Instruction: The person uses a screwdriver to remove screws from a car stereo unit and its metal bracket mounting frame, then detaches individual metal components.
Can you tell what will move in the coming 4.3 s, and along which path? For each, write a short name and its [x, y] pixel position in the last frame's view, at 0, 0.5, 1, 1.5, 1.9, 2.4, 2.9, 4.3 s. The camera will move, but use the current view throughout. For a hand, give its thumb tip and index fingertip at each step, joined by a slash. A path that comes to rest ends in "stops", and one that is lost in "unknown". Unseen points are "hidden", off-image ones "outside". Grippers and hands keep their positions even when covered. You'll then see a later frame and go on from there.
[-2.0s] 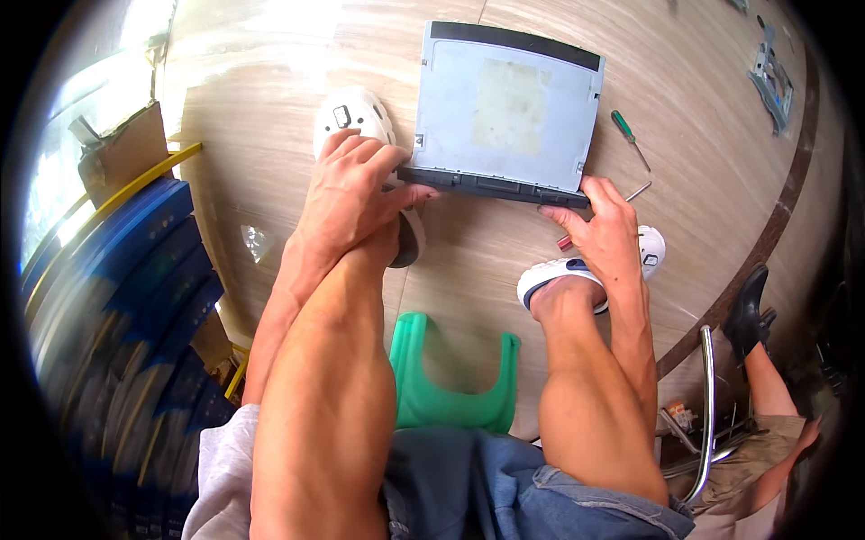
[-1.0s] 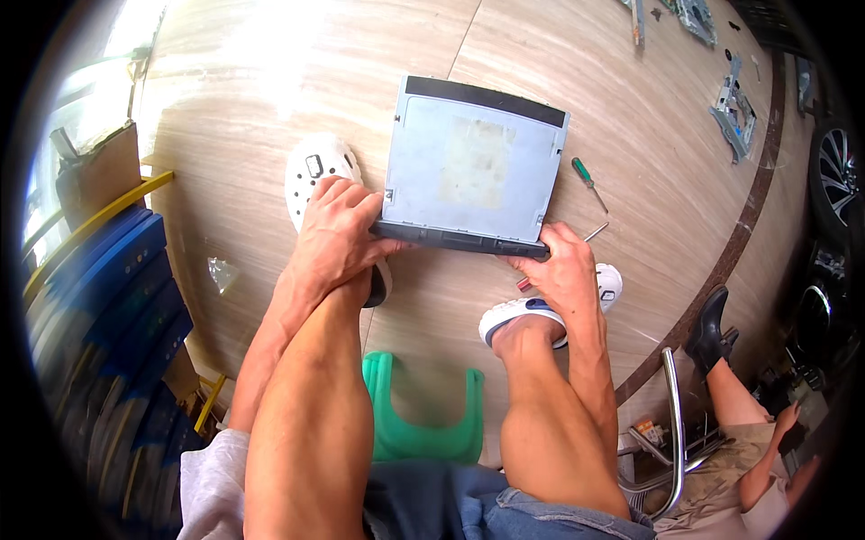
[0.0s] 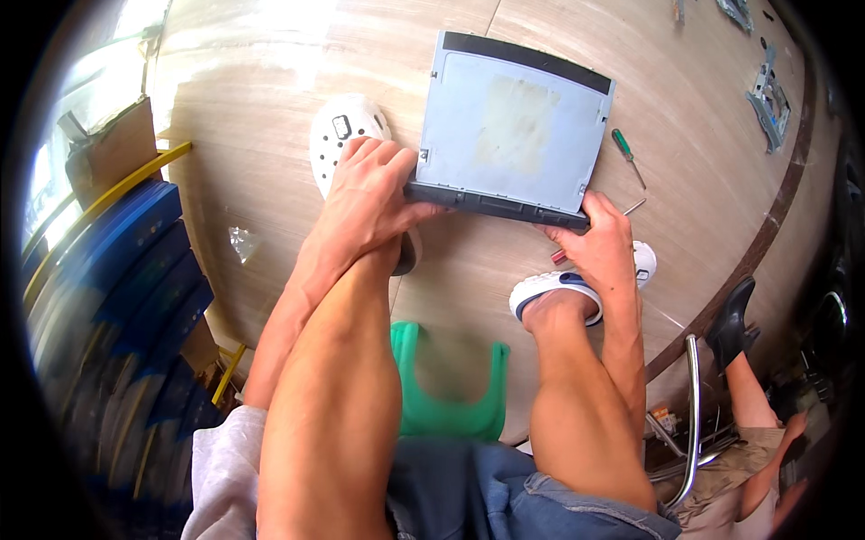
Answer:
red-handled screwdriver: [599, 231] [599, 231] [599, 231] [599, 231] [599, 231] [590, 238] [681, 238] [646, 265]
right hand: [547, 226]/[568, 200] [547, 222]/[568, 201] [540, 222]/[562, 198] [556, 225]/[571, 200] [588, 250]/[591, 231] [575, 247]/[577, 229] [681, 242]/[702, 228] [653, 283]/[707, 272]

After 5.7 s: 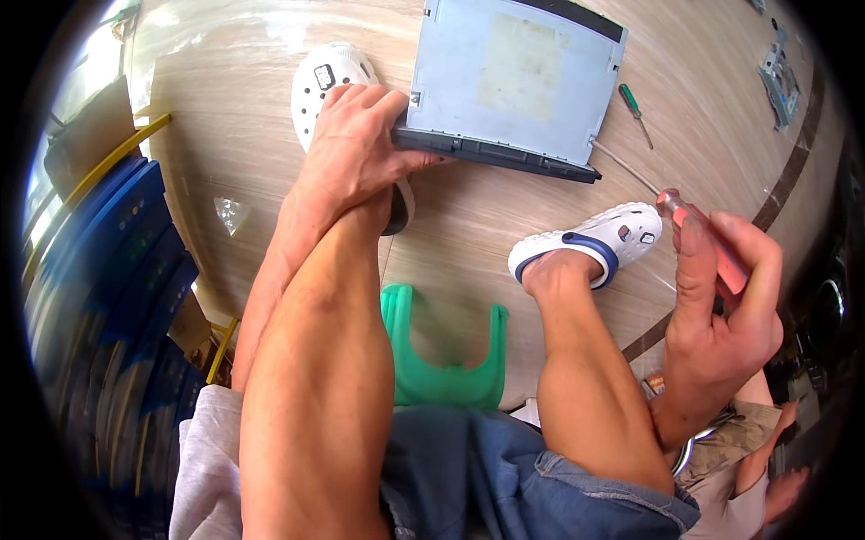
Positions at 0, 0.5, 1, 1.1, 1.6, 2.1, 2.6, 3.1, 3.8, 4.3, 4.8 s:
left hand: [433, 155]/[396, 121] [432, 156]/[398, 121] [434, 156]/[398, 120] [433, 156]/[398, 118] [431, 154]/[401, 114] [415, 163]/[393, 107] [525, 136]/[540, 128] [578, 151]/[577, 144] stops
right hand: [696, 228]/[715, 214] [704, 231]/[714, 200] [723, 222]/[745, 170] [728, 226]/[746, 174] [718, 227]/[743, 182] [725, 233]/[754, 189] [721, 229]/[751, 187] [717, 245]/[741, 184] [716, 229]/[740, 178] [715, 218]/[736, 163] [713, 227]/[741, 166]

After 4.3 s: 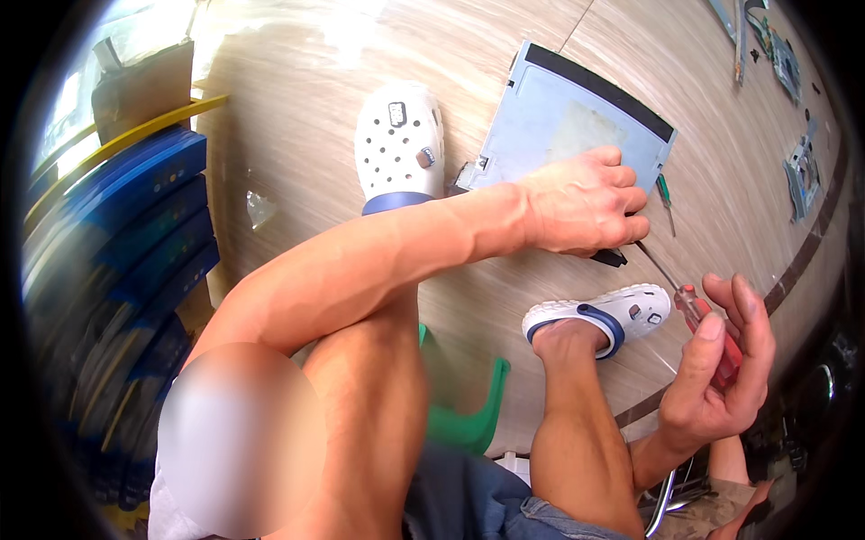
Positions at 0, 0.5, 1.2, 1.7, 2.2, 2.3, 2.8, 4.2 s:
right hand: [718, 313]/[744, 268] [715, 321]/[748, 272] [722, 318]/[749, 271] [715, 312]/[745, 267] [726, 317]/[758, 261] [722, 318]/[753, 262] [705, 326]/[735, 259] [728, 306]/[759, 265]

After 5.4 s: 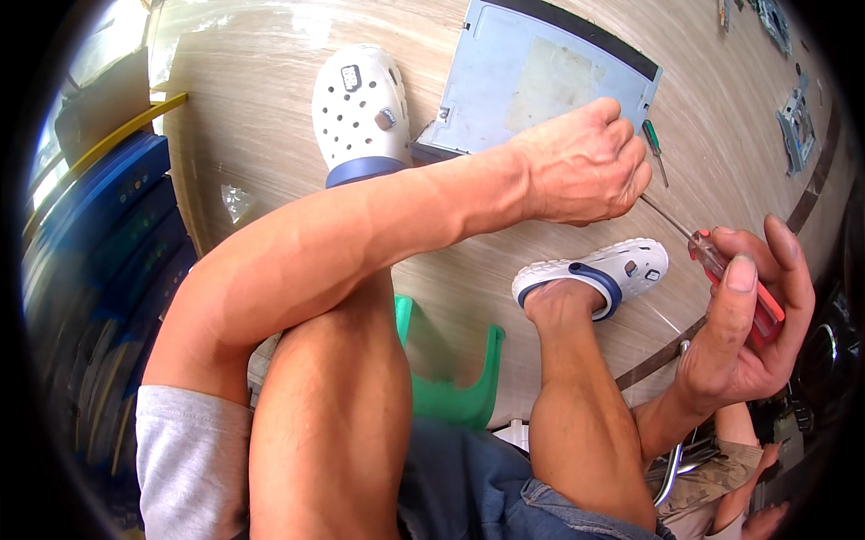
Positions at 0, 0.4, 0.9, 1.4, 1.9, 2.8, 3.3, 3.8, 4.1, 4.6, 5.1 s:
red-handled screwdriver: [703, 246] [704, 245] [735, 271] [709, 270] [697, 264] [699, 254] [699, 242] [699, 240] [714, 247] [711, 236] [708, 241]
left hand: [608, 179]/[602, 171] [606, 180]/[601, 170] [604, 175]/[605, 167] [583, 147]/[609, 114] [568, 103]/[598, 57] [574, 102]/[599, 58] [571, 100]/[596, 56] [576, 100]/[596, 58] stops
right hand: [745, 270]/[773, 212] [749, 265]/[775, 212] [794, 294]/[811, 267] [765, 299]/[789, 265] [749, 296]/[772, 259] [738, 277]/[794, 238] [740, 243]/[794, 215] [735, 240]/[792, 218] [749, 257]/[797, 224] [745, 242]/[791, 209] [740, 252]/[801, 219]

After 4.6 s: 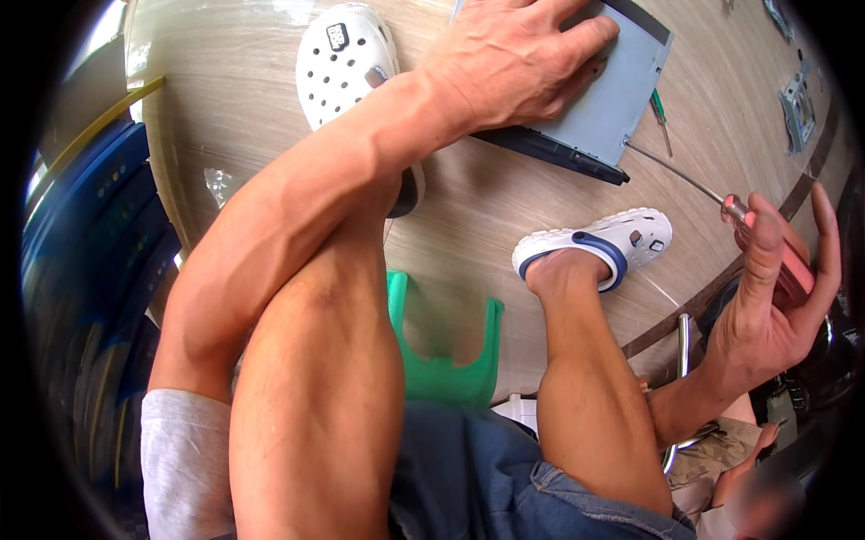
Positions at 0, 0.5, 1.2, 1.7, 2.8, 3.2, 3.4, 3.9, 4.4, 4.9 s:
red-handled screwdriver: [733, 209] [731, 214] [723, 217] [713, 210] [708, 223] [718, 214] [701, 216] [715, 220] stops
right hand: [768, 218]/[810, 189] [765, 228]/[821, 201] [764, 235]/[827, 207] [758, 234]/[817, 197] [746, 252]/[805, 214] [750, 221]/[805, 201] [744, 240]/[805, 210] [759, 236]/[819, 204] [753, 228]/[812, 208] [735, 242]/[788, 221]

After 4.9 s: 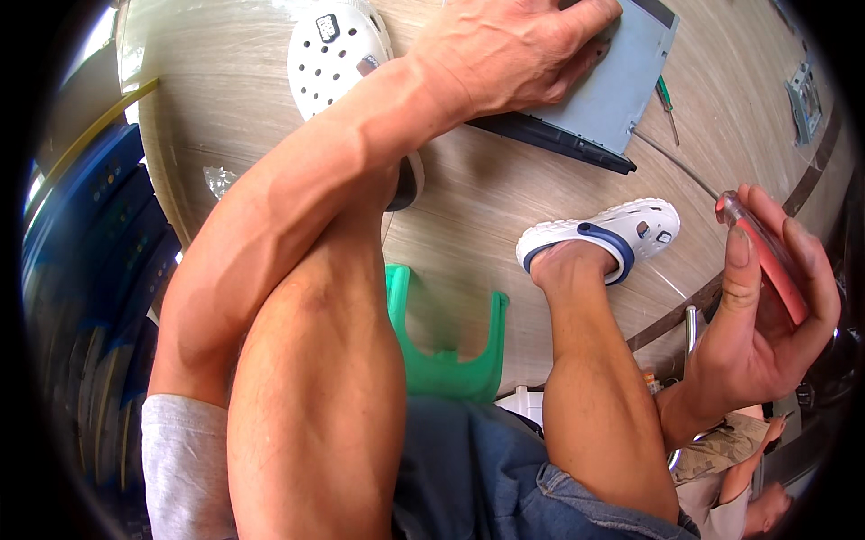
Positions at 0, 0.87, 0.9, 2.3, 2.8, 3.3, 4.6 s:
red-handled screwdriver: [727, 208] [719, 216] [718, 216] [724, 211] [728, 219] [709, 216] [718, 208]
right hand: [744, 232]/[798, 210] [755, 242]/[824, 220] [752, 244]/[820, 220] [751, 224]/[814, 210] [750, 239]/[817, 225] [739, 249]/[810, 226] [725, 236]/[774, 228]

